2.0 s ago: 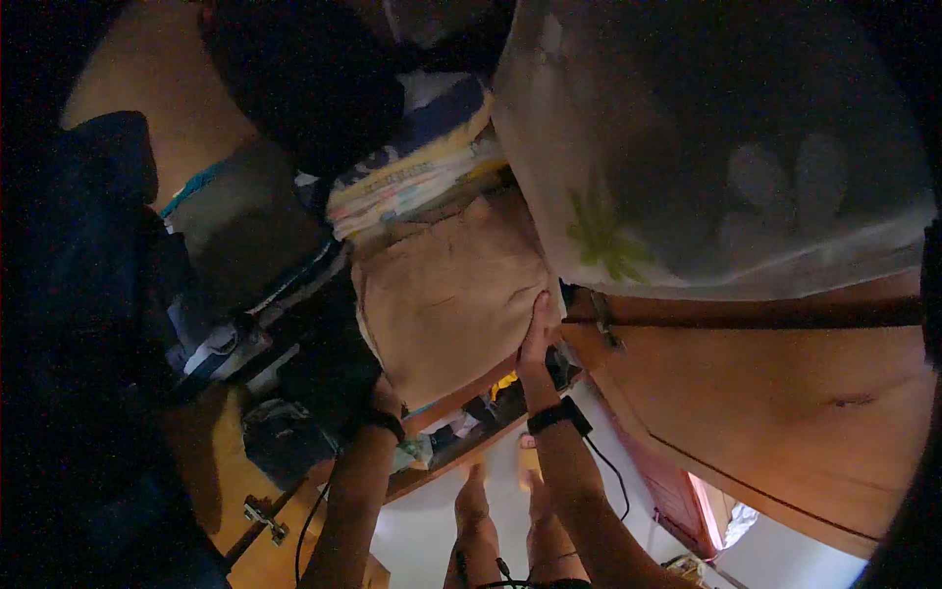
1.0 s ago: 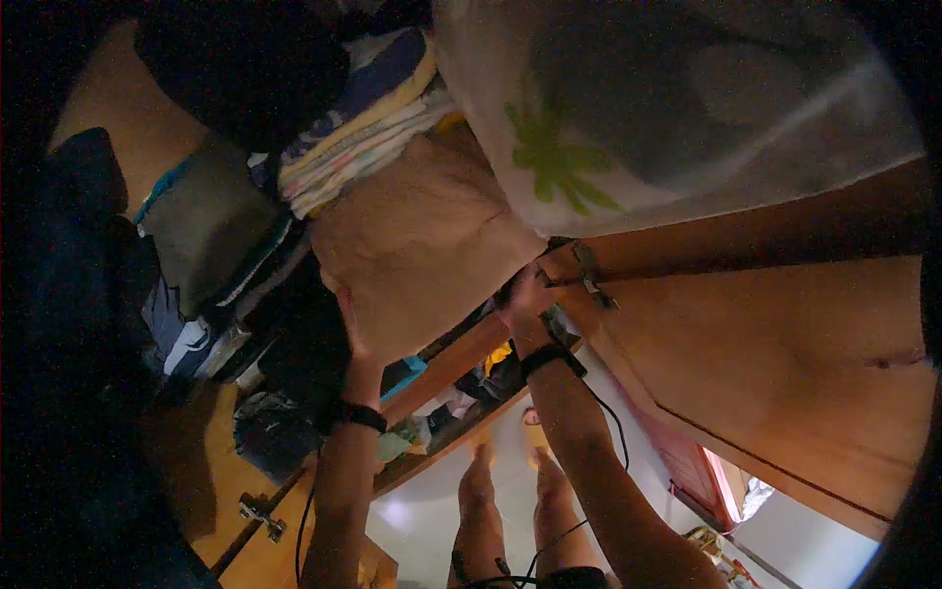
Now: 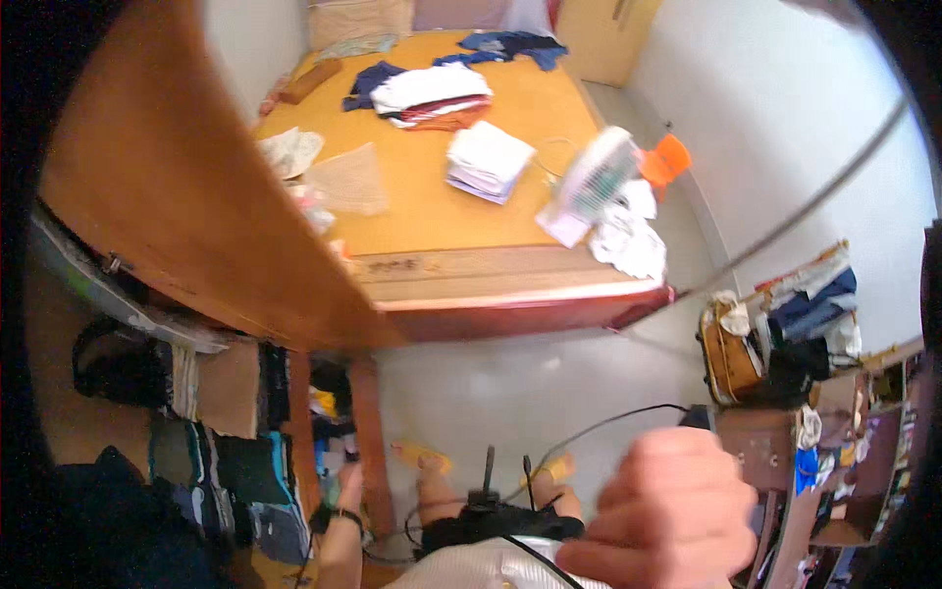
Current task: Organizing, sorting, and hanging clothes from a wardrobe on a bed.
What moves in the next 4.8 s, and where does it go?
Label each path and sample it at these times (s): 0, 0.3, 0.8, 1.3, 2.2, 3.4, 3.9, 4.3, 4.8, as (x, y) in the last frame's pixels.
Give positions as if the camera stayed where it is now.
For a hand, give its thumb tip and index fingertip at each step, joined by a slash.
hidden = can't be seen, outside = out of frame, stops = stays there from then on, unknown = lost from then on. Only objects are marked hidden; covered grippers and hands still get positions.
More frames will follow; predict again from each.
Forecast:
folded clothes stack with white top: (489, 159) (489, 159) (489, 159) (489, 159) (489, 159) (508, 162) (511, 165) (522, 157) (540, 141)
left hand: (360, 473)/(358, 478) (484, 409)/(478, 414) (595, 369)/(587, 379) (668, 323)/(667, 330) (718, 293)/(714, 298) (627, 145)/(624, 150) (607, 150)/(603, 153) (587, 161)/(586, 164) (552, 176)/(552, 174)

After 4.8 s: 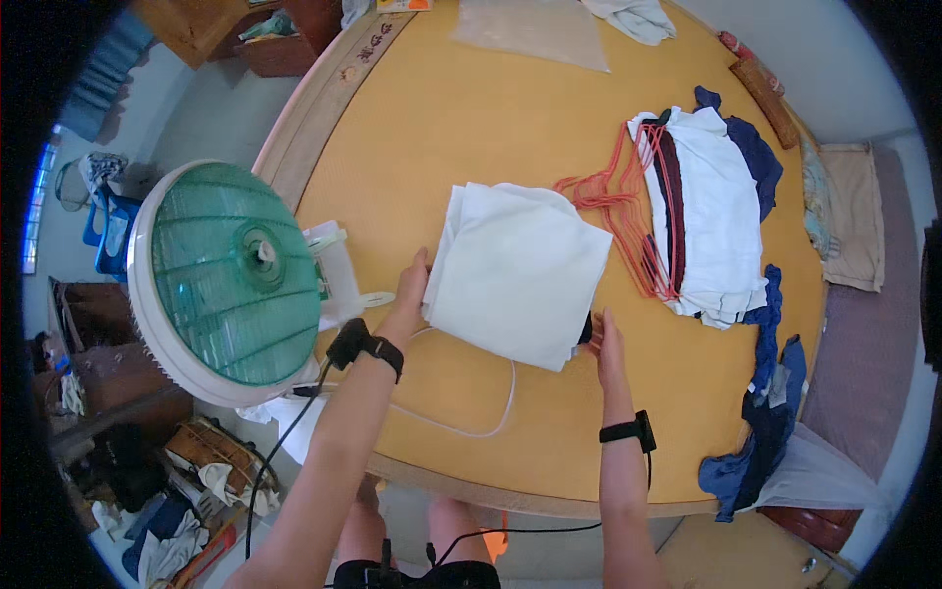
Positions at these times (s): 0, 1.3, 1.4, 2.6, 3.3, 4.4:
folded clothes stack with white top: (515, 274) (531, 281) (531, 285) hidden hidden hidden
left hand: (422, 251)/(441, 269) (464, 246)/(482, 262) (464, 249)/(482, 263) unknown
right hand: (604, 311)/(587, 316) (586, 288)/(580, 285) (587, 291)/(581, 289) unknown

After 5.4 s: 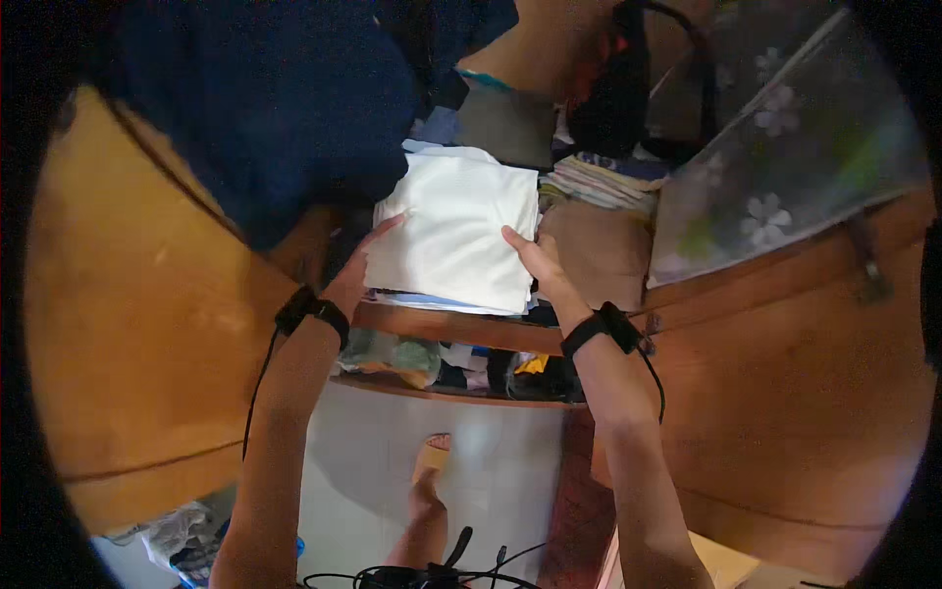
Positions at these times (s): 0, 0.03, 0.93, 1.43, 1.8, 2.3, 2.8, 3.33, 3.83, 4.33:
folded clothes stack with white top: (456, 231) (465, 228) (474, 220) (474, 220) (474, 220) (474, 220) (474, 220) (474, 220) (474, 220) hidden
left hand: (383, 227)/(399, 223) (400, 221)/(415, 218) (348, 249)/(359, 245) (383, 534)/(379, 533) outside outside outside outside unknown
right hand: (499, 229)/(512, 229) (509, 225)/(519, 225) (518, 377)/(514, 372) outside outside unknown

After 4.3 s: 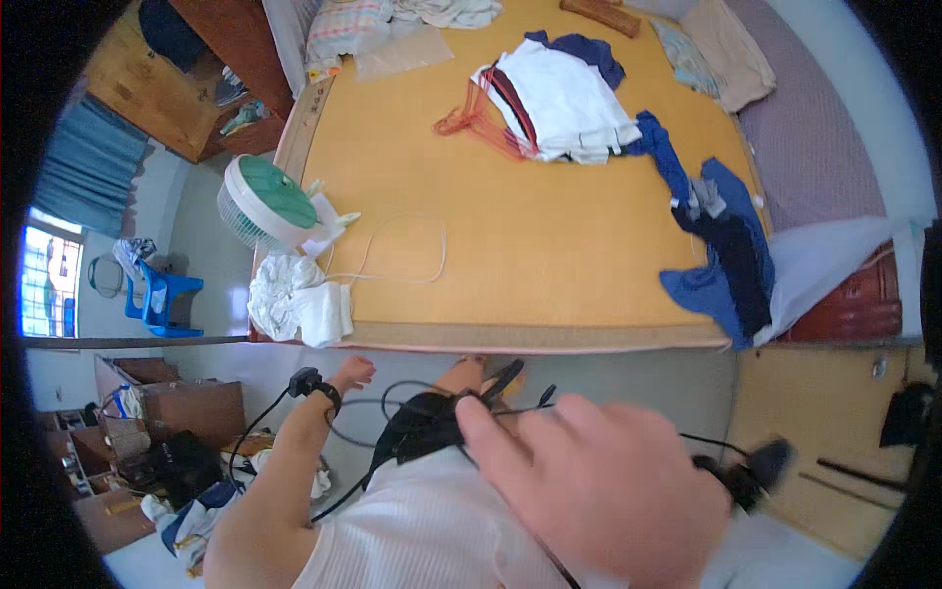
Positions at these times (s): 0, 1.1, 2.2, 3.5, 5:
bunch of red hangers with maroon and white clothes: (552, 106) (560, 116) (615, 69) (533, 236) (485, 161)
left hand: (376, 370)/(373, 368) (437, 307)/(439, 311) (457, 277)/(460, 278) (528, 199)/(520, 198) (494, 42)/(480, 48)
right hand: (511, 470)/(495, 410) (485, 136)/(507, 125) outside (600, 190)/(596, 189) (770, 35)/(758, 53)

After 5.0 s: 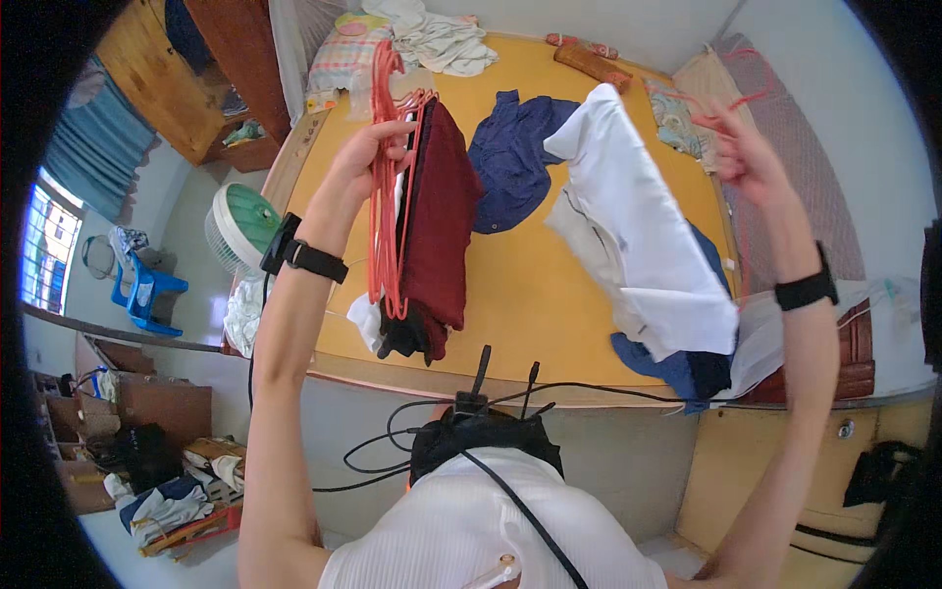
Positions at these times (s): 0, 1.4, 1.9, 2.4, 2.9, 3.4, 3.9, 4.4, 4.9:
bunch of red hangers with maroon and white clothes: (422, 221) (494, 236) (433, 239) (434, 237) (486, 245) (502, 257) (550, 256) (569, 248) (560, 226)
empty red hangers: hidden hidden hidden hidden hidden hidden (465, 190) (422, 241) (399, 264)
left hand: (409, 123)/(396, 130) (488, 138)/(498, 137) (436, 122)/(446, 117) (437, 122)/(452, 120) (509, 129)/(518, 130) (545, 137)/(553, 144) (509, 142)/(510, 150) (390, 220)/(401, 229) (373, 257)/(365, 265)
right hand: (715, 101)/(699, 122) (554, 162)/(556, 137) (634, 140)/(620, 138) (618, 134)/(602, 132) (514, 144)/(512, 136) (540, 154)/(545, 141) (590, 176)/(595, 161) (612, 203)/(621, 201) (601, 198)/(605, 195)

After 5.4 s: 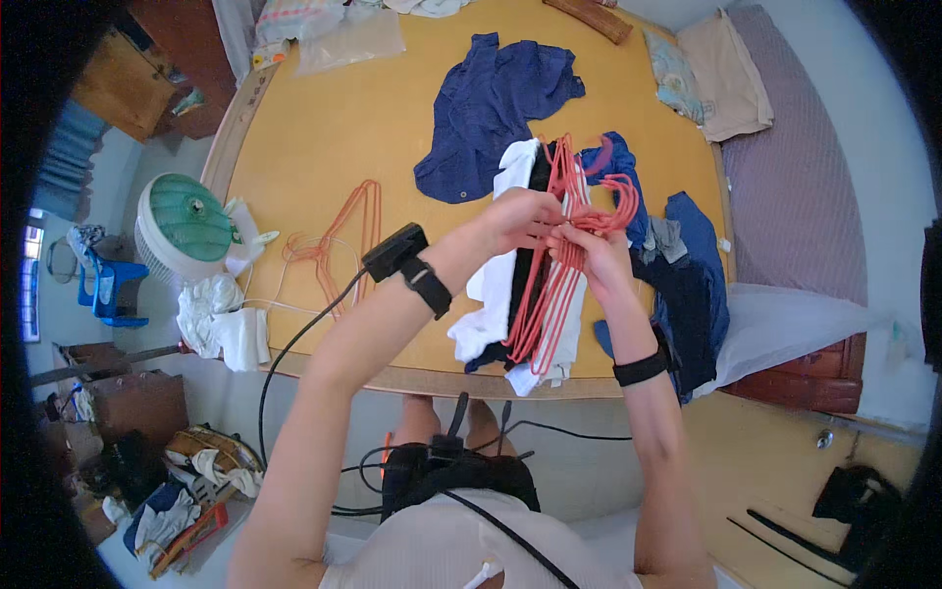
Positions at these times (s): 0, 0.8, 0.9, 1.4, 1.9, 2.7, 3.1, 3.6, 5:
bunch of red hangers with maroon and white clothes: (537, 272) (582, 338) (579, 332) (591, 329) (600, 326) (613, 318) (608, 307) (596, 303) (613, 298)
red hangers with black and white clothes: hidden hidden hidden (516, 313) (509, 305) (501, 275) (479, 254) stops
empty red hangers: hidden hidden hidden hidden hidden hidden (615, 293) (580, 221) (329, 255)
left hand: (559, 204)/(562, 213) (632, 297)/(614, 274) (625, 294)/(607, 269) (582, 281)/(567, 254) (574, 282)/(555, 251) (521, 174)/(519, 198) (630, 286)/(617, 290) (557, 250)/(546, 248) (328, 254)/(320, 250)
right hand: (567, 227)/(573, 216) (637, 269)/(641, 248) (629, 269)/(631, 246) (638, 278)/(640, 261) (627, 284)/(627, 264) (672, 294)/(674, 286) (653, 262)/(652, 243) (649, 269)/(648, 252) (744, 295)/(737, 291)

